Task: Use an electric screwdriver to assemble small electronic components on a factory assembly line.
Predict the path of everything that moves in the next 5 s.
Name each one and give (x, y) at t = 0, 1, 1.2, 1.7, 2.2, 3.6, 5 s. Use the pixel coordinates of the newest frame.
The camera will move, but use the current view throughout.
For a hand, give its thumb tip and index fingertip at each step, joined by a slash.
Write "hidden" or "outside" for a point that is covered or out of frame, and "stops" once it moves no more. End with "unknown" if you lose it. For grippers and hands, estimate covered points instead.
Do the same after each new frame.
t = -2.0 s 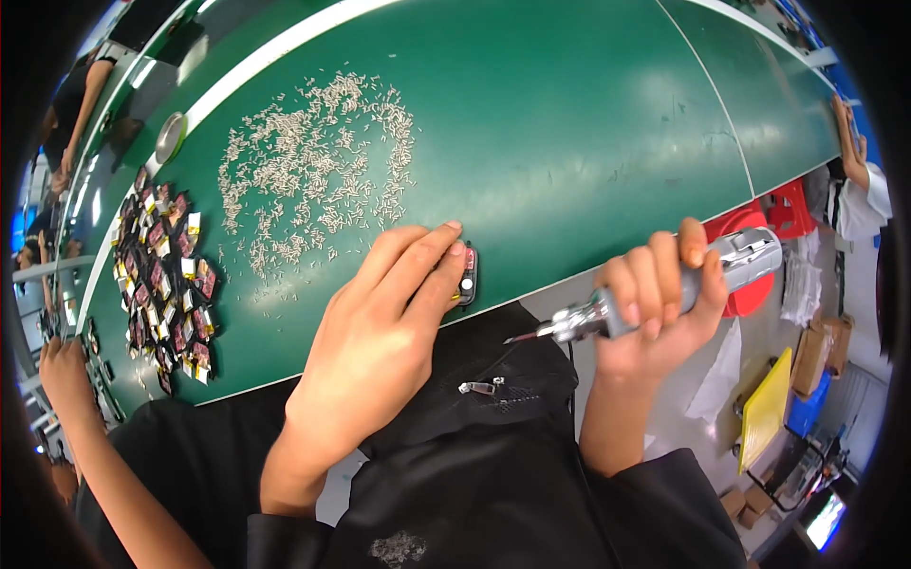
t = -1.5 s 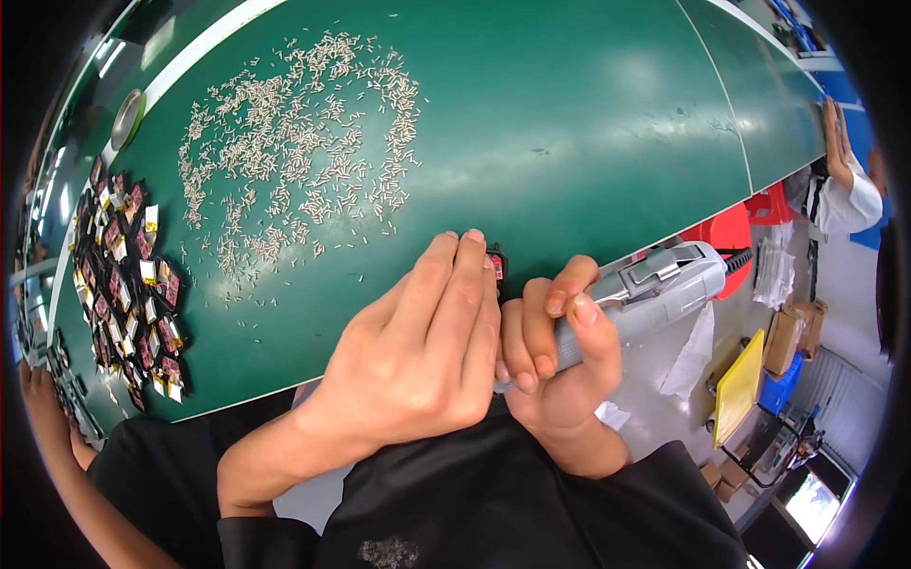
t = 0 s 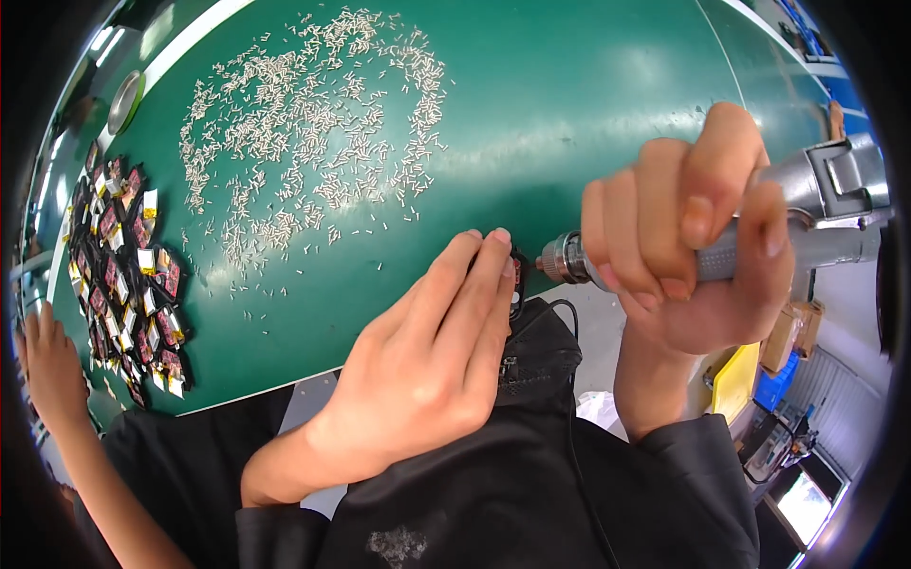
grey electric screwdriver: (712, 245) (671, 223) (657, 234) (659, 235) (655, 242) (657, 310) (654, 233)
left hand: (471, 321)/(483, 271) (103, 272)/(86, 245) (156, 285)/(135, 260) (183, 271)/(178, 247) (170, 292)/(174, 287) (469, 354)/(460, 360) (208, 299)/(177, 247)
right hand: (788, 192)/(701, 222) (722, 191)/(697, 211) (697, 194)/(675, 214) (705, 194)/(684, 217) (704, 192)/(688, 218) (770, 268)/(746, 283) (706, 187)/(692, 201)

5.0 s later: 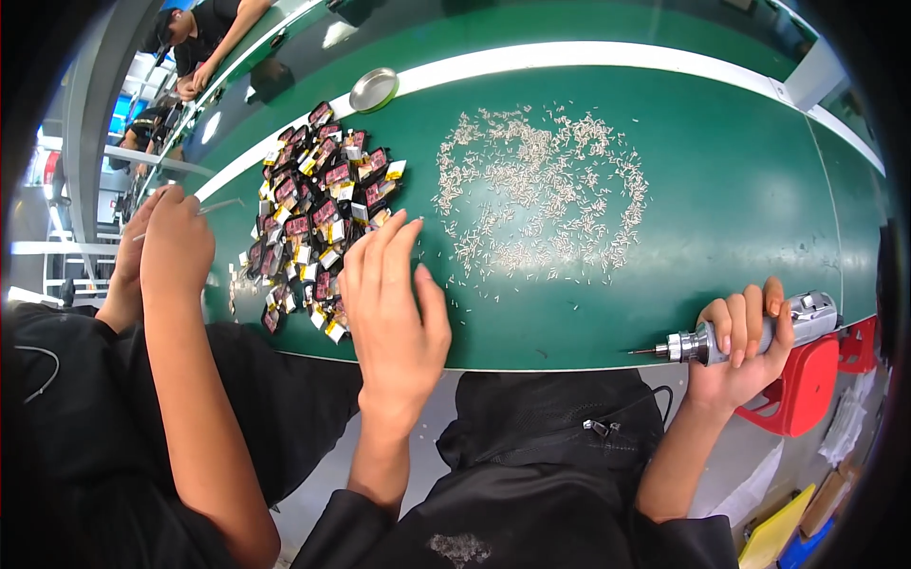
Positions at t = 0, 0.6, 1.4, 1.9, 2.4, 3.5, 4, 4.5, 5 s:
small black component with pink board and yellow-white battery: (375, 225) (375, 225) (375, 225) (375, 225) (379, 221) (391, 215) stops
left hand: (420, 276)/(418, 226) (441, 271)/(445, 225) (453, 310)/(424, 240) (476, 315)/(450, 253) (479, 280)/(446, 217) (403, 271)/(402, 228) (422, 293)/(415, 247) (422, 306)/(412, 259) (430, 324)/(425, 279)

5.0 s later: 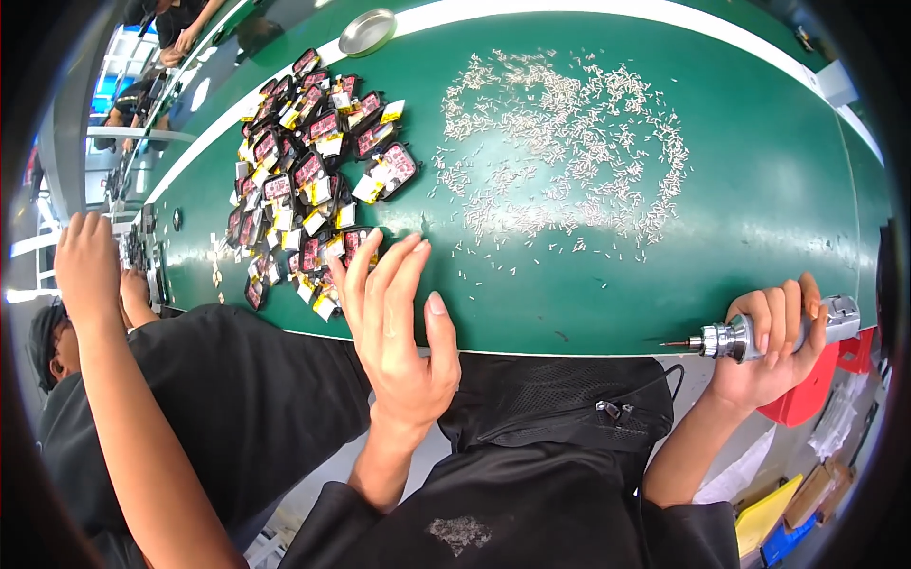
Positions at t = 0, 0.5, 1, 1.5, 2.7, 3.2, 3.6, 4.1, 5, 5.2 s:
grey electric screwdriver: (774, 329) (777, 329) (775, 329) hidden (776, 329) (780, 329) (783, 328) (783, 253) (797, 288) (801, 292)
left hand: (435, 297)/(430, 245) (422, 323)/(441, 289) (418, 297)/(446, 282) (419, 282)/(443, 257) (399, 287)/(421, 246) (412, 276)/(439, 239) (395, 277)/(419, 258) (382, 229)/(408, 205) (424, 277)/(444, 274) (421, 281)/(443, 278)

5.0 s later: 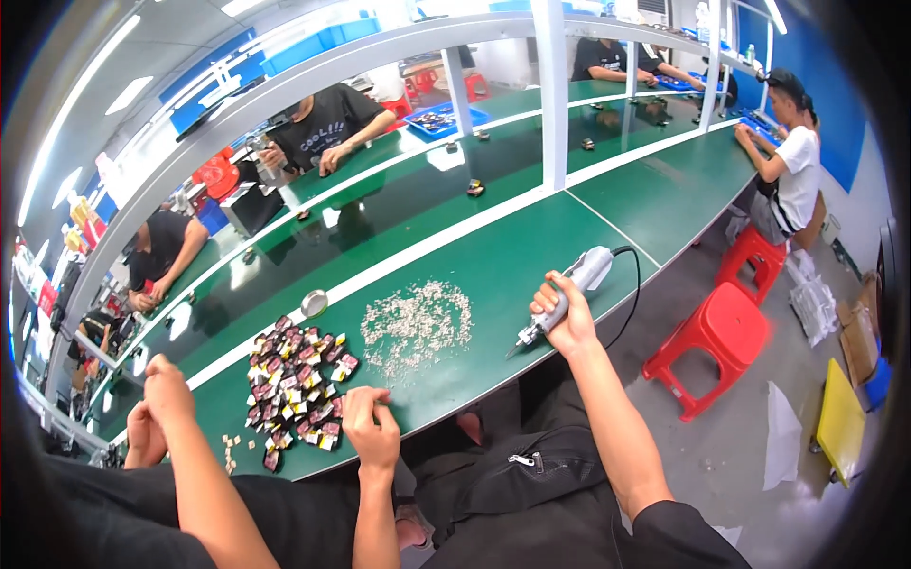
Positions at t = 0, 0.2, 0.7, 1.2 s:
left hand: (375, 404)/(384, 396) (374, 405)/(383, 396) (373, 395)/(384, 389) (412, 443)/(420, 438)

